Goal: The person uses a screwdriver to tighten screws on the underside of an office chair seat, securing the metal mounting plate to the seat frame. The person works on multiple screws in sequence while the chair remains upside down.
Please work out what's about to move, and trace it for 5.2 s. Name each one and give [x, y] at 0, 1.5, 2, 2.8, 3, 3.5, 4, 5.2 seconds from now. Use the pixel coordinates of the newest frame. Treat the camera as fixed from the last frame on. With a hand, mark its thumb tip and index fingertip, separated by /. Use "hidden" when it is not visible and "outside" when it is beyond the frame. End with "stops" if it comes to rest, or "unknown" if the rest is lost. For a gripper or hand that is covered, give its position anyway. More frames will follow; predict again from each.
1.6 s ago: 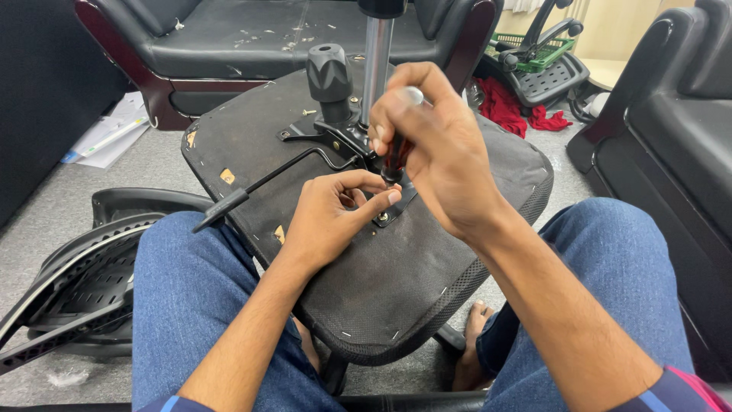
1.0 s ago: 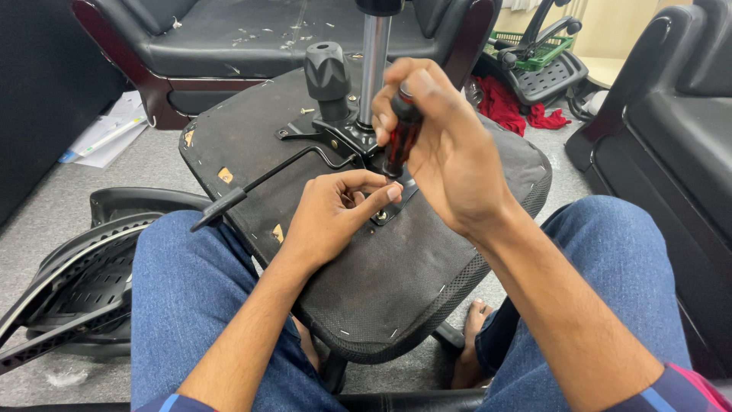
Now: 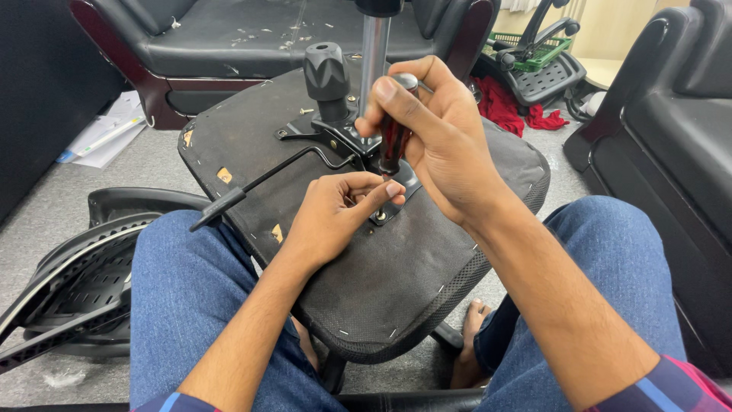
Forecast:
red and black screwdriver: [393, 142] [392, 156] [397, 157] [394, 144] [385, 149] [392, 147] stops
right hand: [389, 86]/[386, 76] [373, 112]/[393, 92] [382, 112]/[397, 92] [423, 86]/[371, 86] [392, 106]/[381, 93] [395, 97]/[382, 90] [395, 96]/[389, 84] [390, 104]/[395, 92]

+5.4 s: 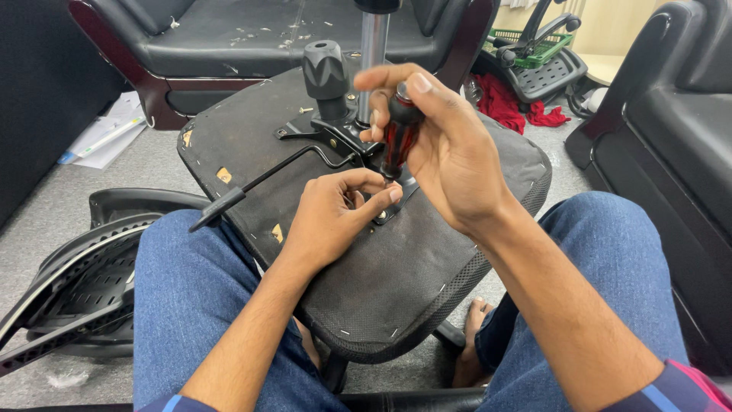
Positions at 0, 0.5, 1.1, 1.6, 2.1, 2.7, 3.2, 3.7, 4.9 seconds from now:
left hand: [397, 194]/[392, 191] [393, 187]/[392, 182] [398, 195]/[395, 187] [395, 202]/[398, 190] [395, 204]/[398, 191] [396, 200]/[399, 189] [399, 193]/[397, 202] stops
right hand: [421, 81]/[371, 84] [436, 66]/[393, 75] [423, 73]/[386, 75] [424, 77]/[386, 86] [401, 90]/[380, 97] [400, 94]/[387, 83] [398, 90]/[380, 93] [392, 102]/[372, 91] [395, 98]/[394, 82]

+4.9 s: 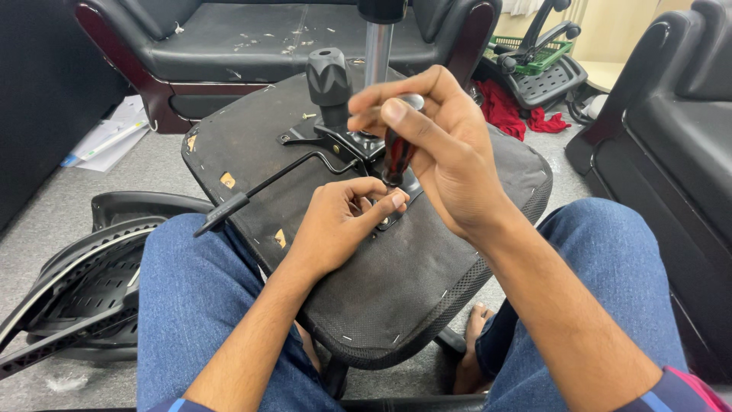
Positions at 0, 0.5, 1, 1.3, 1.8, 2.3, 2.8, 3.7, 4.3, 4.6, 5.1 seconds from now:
red and black screwdriver: [398, 154] [392, 151] [400, 153] [410, 145] [412, 148] [407, 156] [408, 156] [424, 145] [477, 121] [439, 137] [450, 151]
left hand: [401, 199]/[398, 210] [398, 199]/[396, 207] [399, 202]/[404, 199] [397, 203]/[399, 200] [402, 204]/[392, 188] [399, 207]/[398, 193] [399, 199]/[403, 192] [364, 183]/[384, 171] [345, 179]/[357, 174] [326, 187]/[304, 149] [324, 182]/[303, 157]
right hand: [397, 105]/[396, 90] [404, 107]/[375, 101] [405, 112]/[395, 95] [437, 94]/[395, 93] [437, 90]/[397, 80] [398, 112]/[420, 98] [397, 109]/[406, 95] [430, 97]/[415, 103] [496, 61]/[489, 68] [412, 148]/[414, 132] [432, 164]/[440, 146]

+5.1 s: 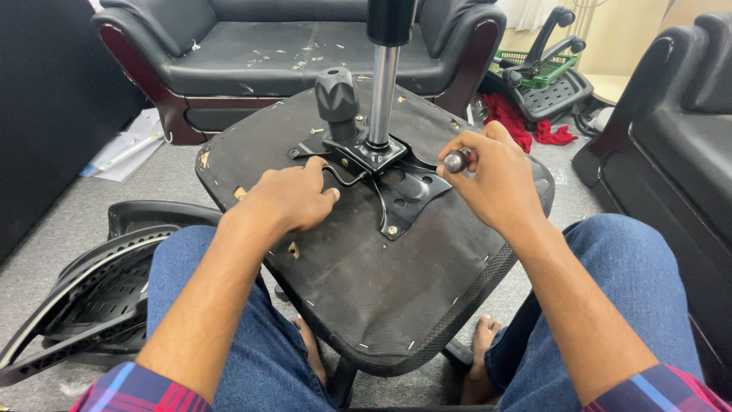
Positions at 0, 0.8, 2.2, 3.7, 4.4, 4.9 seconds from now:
red and black screwdriver: [457, 161] [478, 133] [455, 129] [481, 190] [450, 167] [463, 151]
black office chair seat with metal mechanism: [374, 220] [356, 209] [350, 215] [354, 236] [357, 233] [360, 230]
left hand: [334, 192]/[314, 168] [336, 191]/[340, 191] [418, 199]/[389, 206] [311, 200]/[318, 220] [361, 193]/[350, 141] [383, 190]/[355, 138]
right hand: [440, 174]/[447, 157] [472, 120]/[477, 116] [495, 89]/[477, 101] [455, 118]/[467, 148] [445, 136]/[459, 119] [459, 111]/[466, 116]

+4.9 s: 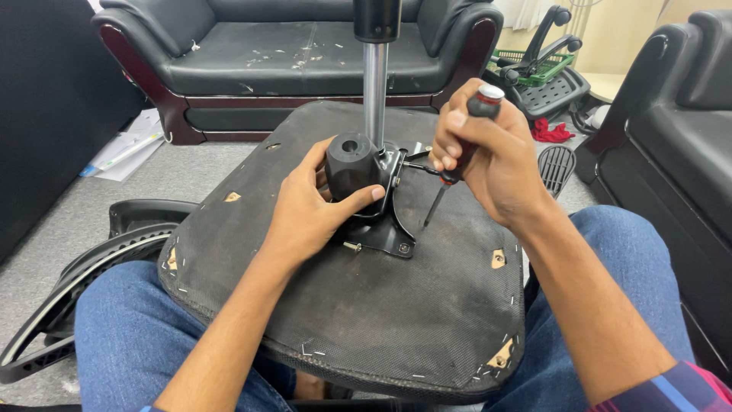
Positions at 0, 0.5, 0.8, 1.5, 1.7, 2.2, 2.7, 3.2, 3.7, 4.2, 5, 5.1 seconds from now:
red and black screwdriver: [460, 154] [479, 150] [492, 150] [498, 153] [500, 150] [501, 153] [503, 154] [475, 168] [455, 160] [431, 166] stops
small silver screw: [352, 246] [352, 246] [352, 246] [362, 243] [364, 245] [414, 228] [412, 239] stops
left hand: [380, 194]/[352, 141] [380, 194]/[350, 141] [389, 184]/[354, 133] [363, 253]/[363, 233] [367, 252]/[371, 235] [410, 226]/[411, 213] [412, 238]/[414, 229] [408, 243]/[400, 219] [394, 231]/[405, 220] [424, 220]/[411, 190] [426, 221]/[419, 199] [426, 218]/[413, 204]
right hand: [455, 114]/[462, 119] [509, 91]/[500, 112] [537, 100]/[522, 122] [554, 109]/[535, 128] [564, 93]/[539, 114] [562, 88]/[533, 113] [569, 88]/[542, 111] [515, 98]/[495, 123] [509, 112]/[455, 103] [427, 124]/[443, 113] [431, 112]/[444, 104] [422, 107]/[438, 102]

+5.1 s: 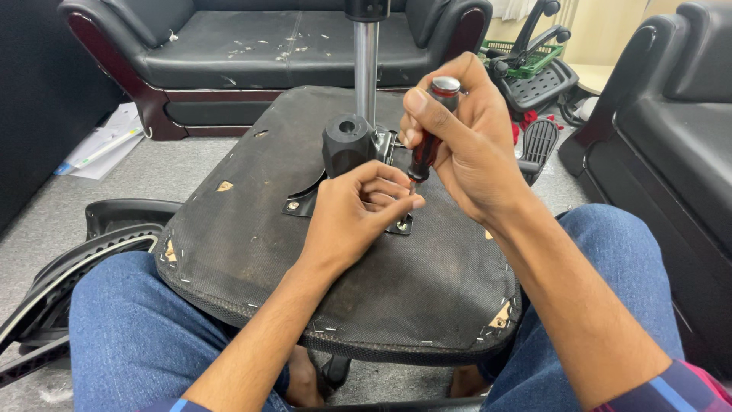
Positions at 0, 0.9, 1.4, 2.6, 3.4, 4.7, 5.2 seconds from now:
left hand: [418, 203]/[405, 189] [408, 193]/[422, 186] [417, 198]/[405, 195] [416, 198]/[409, 198] [418, 212]/[421, 189] [409, 196]/[414, 187] [410, 193]/[424, 191]
right hand: [413, 86]/[429, 82] [446, 80]/[418, 73] [448, 81]/[402, 85] [413, 92]/[406, 89] [415, 116]/[441, 82] [439, 97]/[405, 73] [429, 98]/[412, 73]

